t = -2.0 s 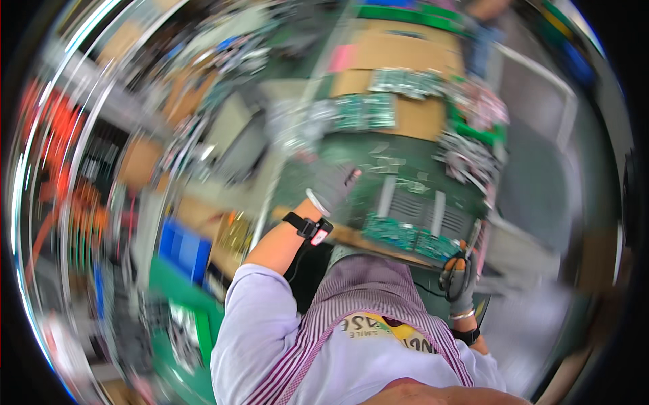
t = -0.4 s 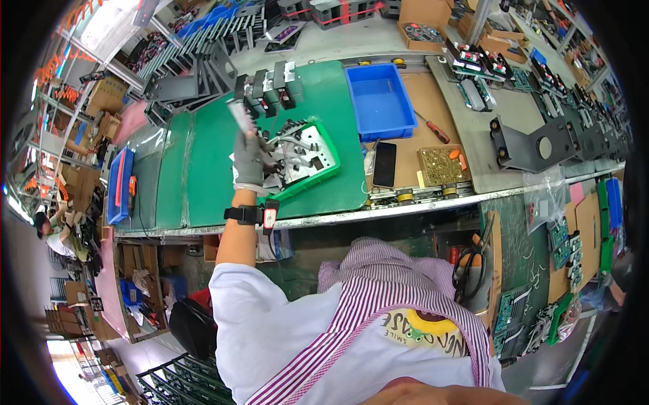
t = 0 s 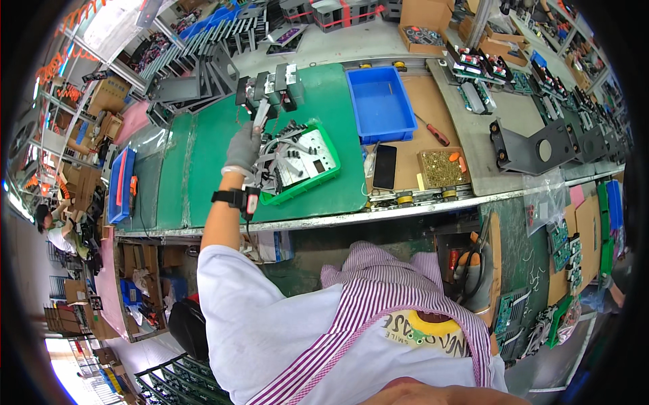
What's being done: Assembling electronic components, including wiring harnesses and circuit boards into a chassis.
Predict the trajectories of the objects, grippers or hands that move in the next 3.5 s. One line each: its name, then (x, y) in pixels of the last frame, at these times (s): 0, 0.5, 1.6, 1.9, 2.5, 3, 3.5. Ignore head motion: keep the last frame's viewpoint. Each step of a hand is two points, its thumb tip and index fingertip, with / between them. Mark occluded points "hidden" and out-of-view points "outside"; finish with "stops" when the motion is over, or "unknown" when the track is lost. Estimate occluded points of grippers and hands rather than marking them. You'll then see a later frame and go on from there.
orange and black scissors: (471, 261) (467, 246) (491, 267) (510, 289) (486, 365) (455, 397) (493, 360)
bundle of grey ribbon cables: (259, 130) (293, 109) (500, 220) (483, 243) (512, 301) (545, 319) hidden
left hand: (256, 130)/(248, 128) (292, 106)/(300, 96) (494, 253)/(498, 236) (476, 261)/(481, 258) (509, 294)/(527, 284) (545, 320)/(552, 317) (520, 273)/(530, 268)
right hand: (476, 253)/(475, 236) (465, 245)/(465, 221) (480, 272)/(495, 262) (491, 288)/(519, 276) (483, 359)/(495, 359) (460, 393)/(459, 394) (495, 355)/(502, 351)

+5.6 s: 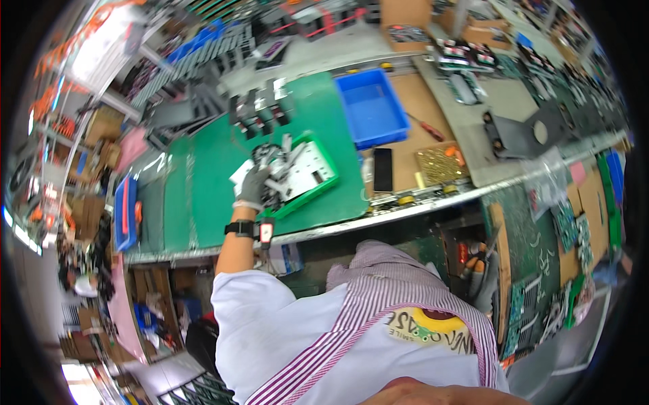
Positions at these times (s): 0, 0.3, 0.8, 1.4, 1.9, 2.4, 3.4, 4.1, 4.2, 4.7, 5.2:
orange and black scissors: (477, 263) (462, 250) (339, 208) (305, 215) (318, 209) (336, 210) (327, 193) (348, 196) (351, 198) (374, 206) (441, 212)
bundle of grey ribbon cables: (276, 172) (257, 191) (275, 192) (278, 195) (294, 195) (252, 182) (227, 153) (306, 169) (310, 168) (305, 187) (420, 191)
left hand: (263, 172)/(263, 171) (250, 181)/(251, 174) (282, 201)/(281, 183) (281, 203)/(284, 191) (297, 203)/(302, 201) (259, 178)/(262, 180) (236, 157)/(244, 161) (317, 183)/(323, 167) (320, 183)/(329, 170) (319, 202)/(320, 200) (410, 237)/(408, 209)
right hand: (488, 257)/(480, 246) (458, 245)/(461, 227) (338, 205)/(333, 208) (304, 213)/(303, 214) (315, 220)/(315, 198) (328, 225)/(332, 200) (322, 205)/(323, 186) (345, 216)/(347, 196) (344, 216)/(349, 190) (355, 220)/(362, 187) (417, 213)/(433, 189)

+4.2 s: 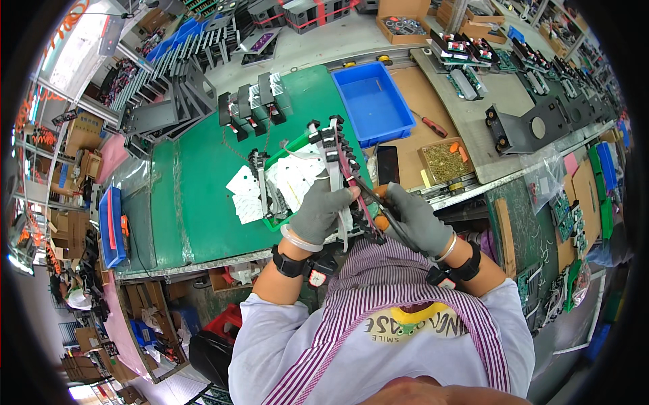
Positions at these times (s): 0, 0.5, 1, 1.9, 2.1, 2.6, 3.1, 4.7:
orange and black scissors: (382, 206) (407, 215) (463, 217) (473, 370) (471, 375) (512, 346) (494, 252) (436, 222)
bundle of grey ribbon cables: (340, 174) (328, 193) (442, 195) (564, 294) (556, 287) hidden hidden hidden
bundle of grey ribbon cables: (266, 185) (266, 185) (266, 185) hidden hidden hidden (266, 178) (436, 168)
left hand: (353, 191)/(359, 175) (345, 209)/(344, 206) (432, 242)/(429, 213) (558, 296)/(565, 290) (546, 292)/(559, 283) (561, 276)/(566, 271) (279, 179)/(266, 180) (403, 190)/(406, 168)
right hand: (376, 225)/(379, 196) (388, 229)/(394, 194) (441, 219)/(456, 195) (476, 363)/(479, 367) (474, 368)/(476, 372) (512, 337)/(518, 334) (499, 249)/(491, 243) (444, 231)/(421, 222)

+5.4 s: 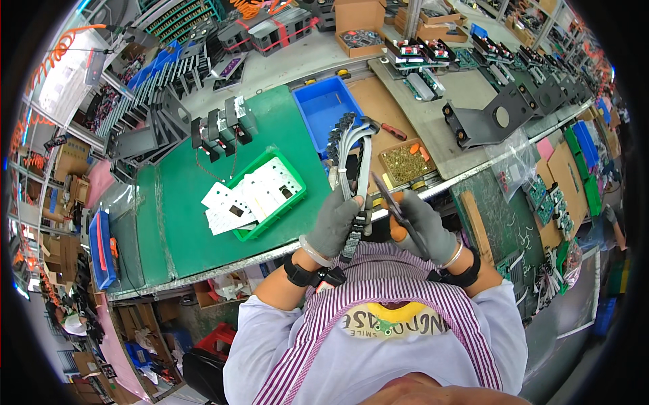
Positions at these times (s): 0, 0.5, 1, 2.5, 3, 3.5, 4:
orange and black scissors: (398, 214) (384, 207) (393, 205) (497, 355) (534, 292) (526, 294) (528, 301)
bundle of grey ribbon cables: (352, 180) (354, 178) (375, 179) (549, 271) hidden hidden hidden
left hand: (360, 195)/(366, 192) (366, 200)/(369, 186) (376, 202)/(383, 197) (547, 272)/(555, 265) (539, 214)/(541, 207) (508, 229)/(516, 213) (510, 233)/(512, 229)
right hand: (386, 236)/(390, 202) (394, 231)/(381, 206) (376, 214)/(391, 186) (493, 351)/(500, 351) (529, 297)/(534, 293) (524, 302)/(528, 294) (517, 273)/(518, 267)

